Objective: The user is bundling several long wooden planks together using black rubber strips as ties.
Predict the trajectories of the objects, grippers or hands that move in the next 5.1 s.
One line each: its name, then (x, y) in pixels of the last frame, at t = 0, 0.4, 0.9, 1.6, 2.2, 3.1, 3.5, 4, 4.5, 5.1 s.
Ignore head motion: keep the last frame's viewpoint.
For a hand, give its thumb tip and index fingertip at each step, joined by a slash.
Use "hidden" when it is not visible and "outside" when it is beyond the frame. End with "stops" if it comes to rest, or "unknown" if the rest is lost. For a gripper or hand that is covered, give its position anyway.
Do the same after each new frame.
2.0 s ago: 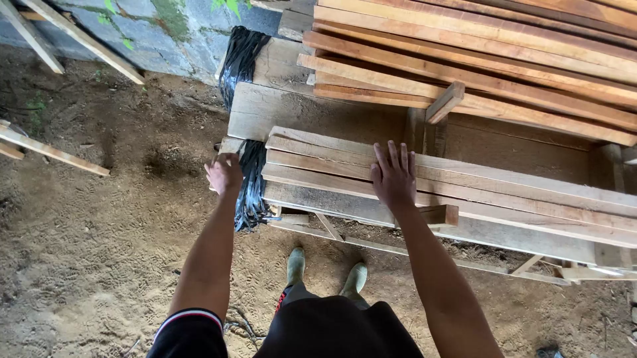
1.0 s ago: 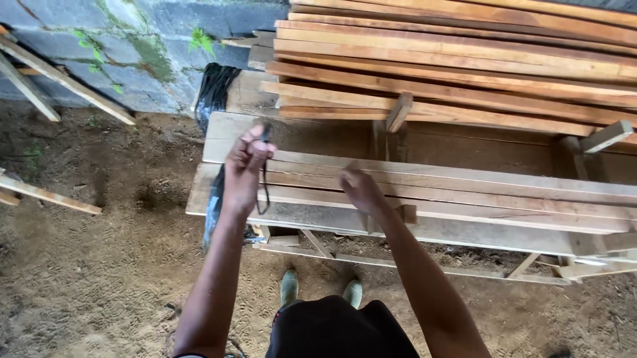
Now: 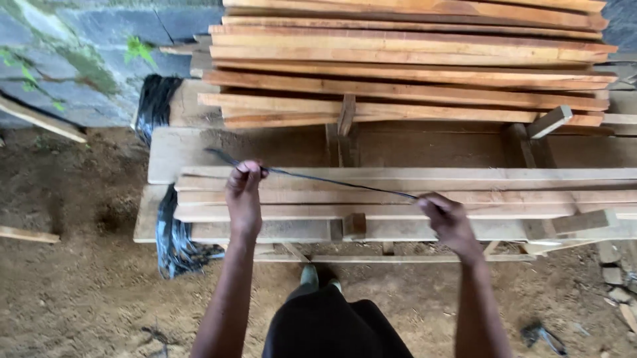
black rubber strip: (338, 183) (362, 172) (451, 191) (422, 152) (382, 162) (372, 158) (384, 160) (385, 159) (402, 178) (406, 203)
left hand: (256, 167)/(258, 167) (295, 161)/(296, 158) (405, 175)/(408, 174) (424, 179)/(410, 160) (416, 184)/(410, 176) (387, 223)/(383, 214) (385, 220)/(380, 218) (380, 222)/(379, 220) (397, 243)/(401, 238) (392, 254)/(395, 245)
right hand: (424, 206)/(416, 208) (466, 200)/(465, 194) (404, 178)/(408, 160) (426, 152)/(425, 154) (393, 161)/(391, 155) (394, 161)/(389, 163) (398, 159)/(393, 161) (396, 161)/(393, 160) (403, 192)/(396, 190) (409, 244)/(400, 240)

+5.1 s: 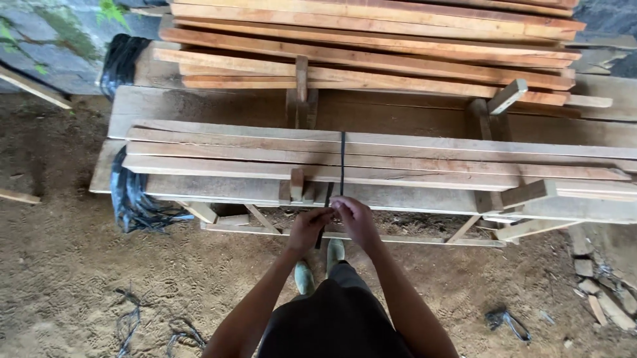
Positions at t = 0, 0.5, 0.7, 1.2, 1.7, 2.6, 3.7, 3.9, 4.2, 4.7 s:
black rubber strip: (342, 167) (337, 172) (334, 167) (339, 149) (338, 133) (329, 128) (330, 135) stops
left hand: (328, 217)/(333, 210) (327, 232)/(329, 227) (331, 226)/(332, 219) (330, 193)/(338, 182) (334, 166)/(333, 163) (326, 136)/(328, 133) (332, 112)/(334, 108) (336, 122)/(335, 118) (334, 126)/(333, 122) (335, 100)/(335, 98)
right hand: (337, 205)/(330, 201) (334, 200)/(322, 193) (334, 194)/(319, 189) (334, 145)/(326, 139) (337, 131)/(329, 130) (336, 101)/(329, 98) (338, 105)/(332, 103) (340, 108)/(336, 101) (346, 89)/(341, 84) (336, 122)/(334, 121)

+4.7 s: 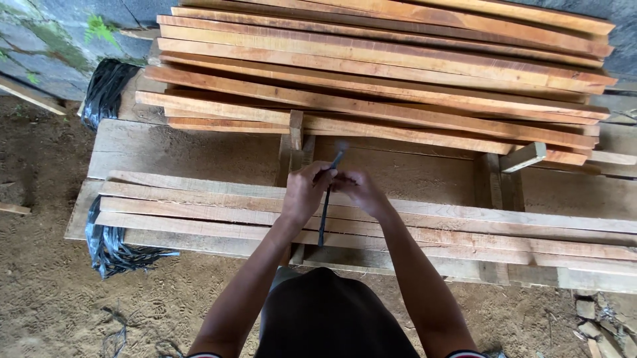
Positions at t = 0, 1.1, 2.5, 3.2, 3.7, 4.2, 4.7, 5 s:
black rubber strip: (325, 205) (334, 192) (322, 210) (320, 208) (324, 206) stops
left hand: (331, 171)/(331, 168) (339, 194)/(339, 211) (326, 189)/(330, 189) (322, 189)/(326, 190) (324, 188)/(319, 198) (294, 189)/(288, 195) (301, 176)/(303, 179) (321, 186)/(317, 181)
right hand: (333, 185)/(330, 183) (336, 173)/(335, 180) (331, 185)/(338, 190) (330, 195)/(334, 190) (332, 184)/(335, 194) (331, 179)/(339, 184) (322, 179)/(334, 180) (322, 174)/(332, 183)

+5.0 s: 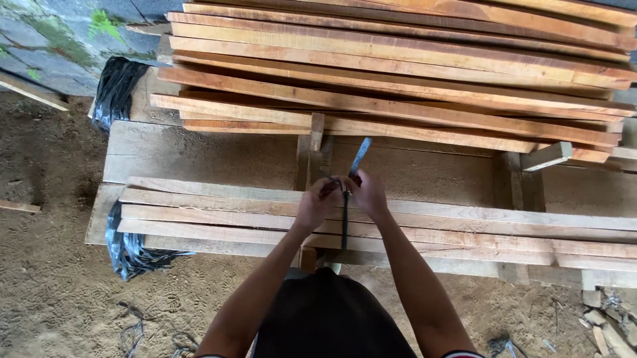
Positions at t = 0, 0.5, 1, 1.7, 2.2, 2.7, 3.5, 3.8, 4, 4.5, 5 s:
black rubber strip: (345, 209) (341, 207) (347, 210) (349, 211) (343, 216) (344, 213) (342, 215) (340, 214) (342, 216) (340, 222) (341, 224)
left hand: (342, 189)/(337, 183) (329, 182)/(332, 187) (342, 191)/(345, 191) (348, 189)/(348, 198) (338, 186)/(344, 201) (342, 192)/(343, 206) (335, 188)/(341, 201) (329, 186)/(338, 197) (339, 183)/(343, 196) (331, 192)/(334, 207) (338, 192)/(341, 207)
right hand: (341, 176)/(351, 184) (345, 181)/(350, 185) (348, 177)/(352, 185) (347, 153)/(349, 165) (341, 167)/(342, 179) (336, 164)/(337, 175) (342, 168)/(343, 176) (341, 170)/(340, 182) (354, 164)/(356, 172) (345, 174)/(344, 180) (338, 179)/(341, 180)

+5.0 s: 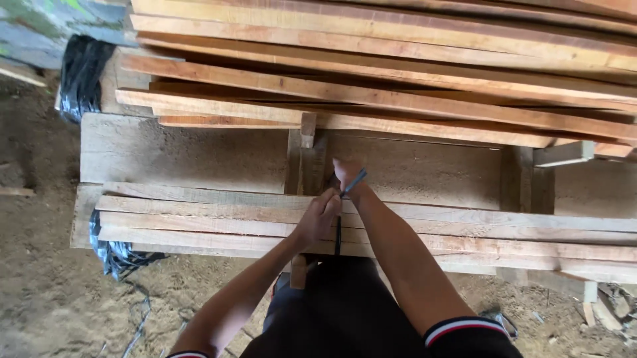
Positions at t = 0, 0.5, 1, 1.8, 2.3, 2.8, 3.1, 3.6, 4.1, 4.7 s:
left hand: (334, 195)/(338, 210) (332, 197)/(339, 209) (334, 204)/(334, 219) (333, 203)/(338, 218) (335, 204)/(340, 216) (330, 193)/(328, 205) (328, 201)/(325, 216) (334, 203)/(338, 217) (337, 198)/(335, 212) (329, 173)/(330, 185)
right hand: (336, 165)/(339, 166) (347, 156)/(346, 168) (334, 164)/(342, 169) (342, 157)/(340, 167) (332, 163)/(336, 174) (338, 158)/(337, 168) (337, 157)/(336, 168) (333, 171)/(337, 181) (345, 159)/(351, 165) (347, 219)/(346, 215)

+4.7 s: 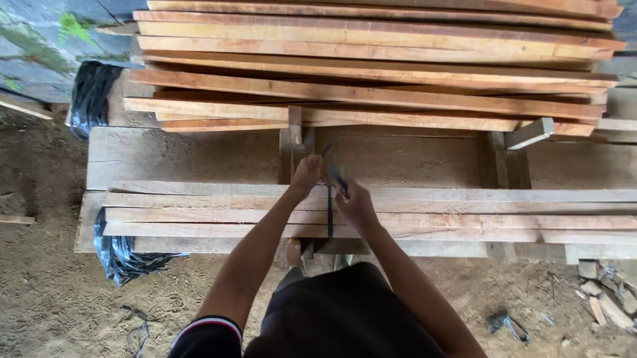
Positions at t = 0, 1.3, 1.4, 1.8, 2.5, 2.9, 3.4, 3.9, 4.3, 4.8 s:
left hand: (324, 159)/(325, 171) (332, 172)/(328, 173) (333, 170)/(330, 171) (330, 176)/(331, 174) (335, 187)/(329, 184) (336, 181)/(331, 181) (332, 181)/(326, 179) (328, 189)/(316, 180) (326, 188)/(324, 180) (326, 190)/(331, 179)
right hand: (341, 194)/(340, 190) (335, 211)/(328, 188) (335, 212)/(328, 190) (339, 206)/(331, 195) (334, 166)/(323, 146) (339, 185)/(340, 166) (333, 185)/(333, 180) stops

